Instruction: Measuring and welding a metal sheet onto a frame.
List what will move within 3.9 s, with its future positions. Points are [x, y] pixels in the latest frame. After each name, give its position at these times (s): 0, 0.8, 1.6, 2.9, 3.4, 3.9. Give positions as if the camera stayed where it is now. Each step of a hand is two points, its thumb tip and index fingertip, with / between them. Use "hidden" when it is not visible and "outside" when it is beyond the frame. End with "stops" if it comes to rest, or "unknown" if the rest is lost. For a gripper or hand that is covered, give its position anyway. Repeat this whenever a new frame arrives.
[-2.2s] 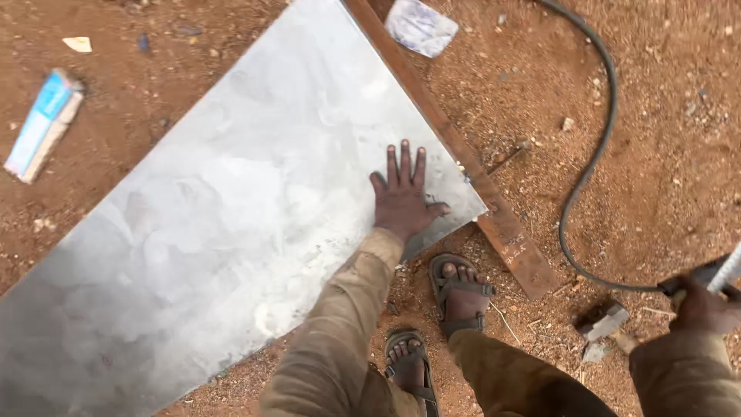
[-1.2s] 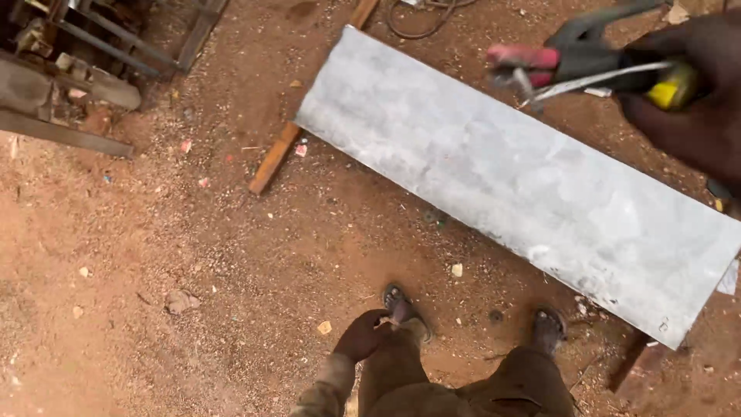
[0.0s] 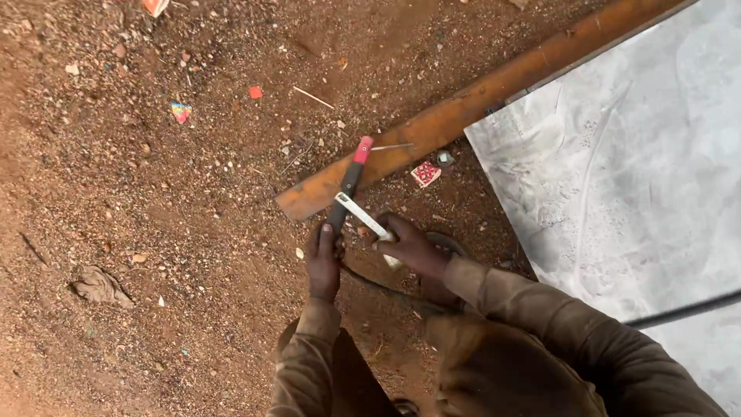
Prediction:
yellow tape measure: [390, 246] [414, 236] [398, 185] [429, 166] stops
left hand: [325, 229]/[336, 224] [420, 238]/[408, 209] [418, 175]/[413, 174] [438, 158]/[435, 162] stops
right hand: [375, 249]/[373, 237] [418, 222]/[414, 218] [476, 183]/[477, 177] [441, 241]/[451, 241] [444, 238]/[445, 234] [445, 237]/[446, 232]

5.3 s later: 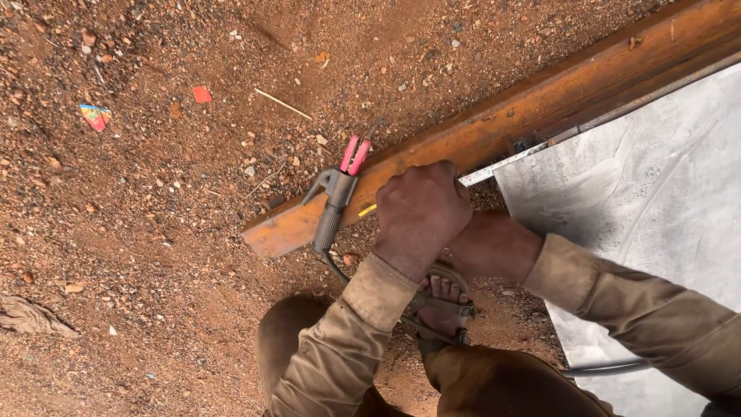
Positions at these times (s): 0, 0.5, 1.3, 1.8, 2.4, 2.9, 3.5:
left hand: [461, 188]/[447, 185] [456, 185]/[446, 184] [456, 176]/[450, 179] [455, 175]/[447, 180] [451, 170]/[442, 172] stops
right hand: [449, 264]/[448, 257] [446, 273]/[453, 261] [468, 247]/[485, 245] [462, 247]/[481, 243] [464, 246]/[481, 241] stops

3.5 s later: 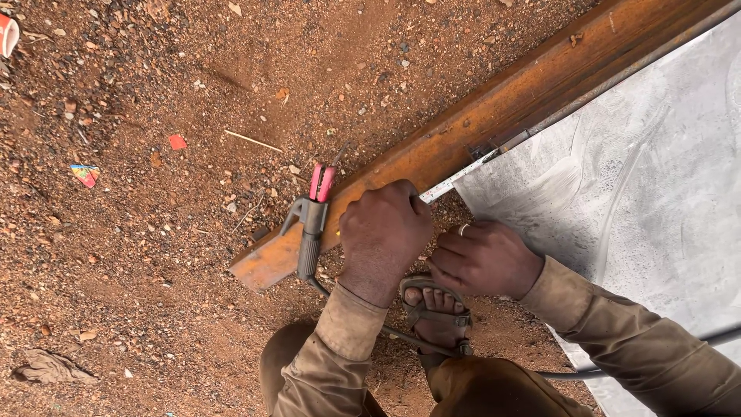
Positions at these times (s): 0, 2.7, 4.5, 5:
yellow tape measure: [403, 208] outside [407, 293] [421, 187]
right hand: [434, 266]/[449, 260] outside [417, 279]/[401, 277] [450, 172]/[433, 168]

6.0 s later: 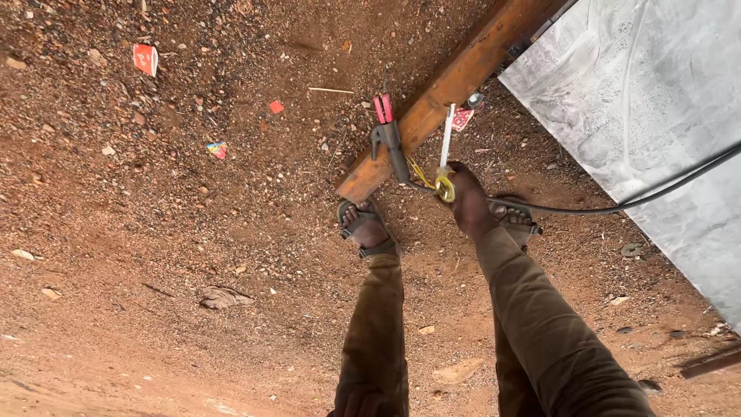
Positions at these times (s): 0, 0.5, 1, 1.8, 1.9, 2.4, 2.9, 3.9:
red and black welding electrode holder: [390, 136] [390, 136] [389, 133] outside outside outside outside outside
yellow tape measure: [446, 185] [484, 205] [501, 189] [501, 189] [501, 189] hidden hidden hidden
right hand: [449, 171]/[440, 168] [471, 209]/[487, 205] [389, 179]/[402, 170] outside outside outside outside outside

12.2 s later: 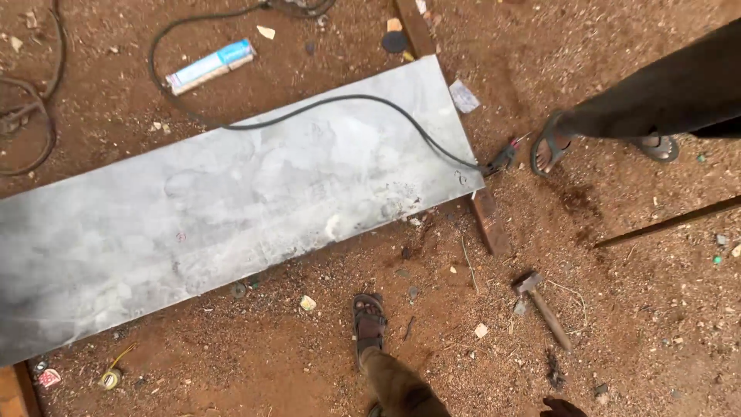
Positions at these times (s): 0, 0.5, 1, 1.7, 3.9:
long rusty angle iron bar: [671, 221] [671, 221] outside outside [306, 288]

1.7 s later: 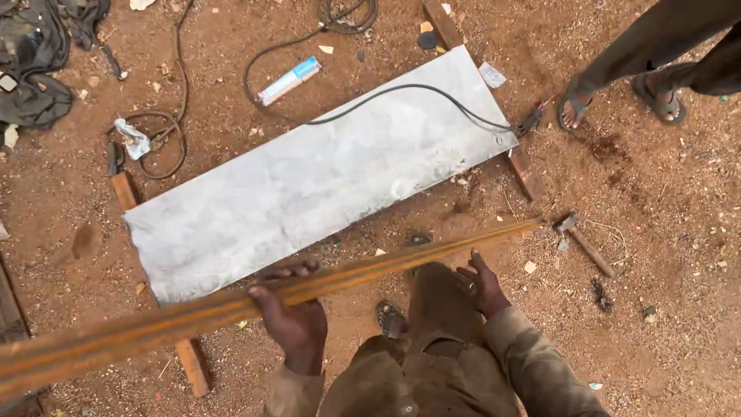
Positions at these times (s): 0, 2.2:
long rusty angle iron bar: [272, 297] [374, 258]
left hand: [252, 294]/[286, 279] [242, 302]/[248, 304]
right hand: [475, 254]/[470, 257] [366, 233]/[364, 242]

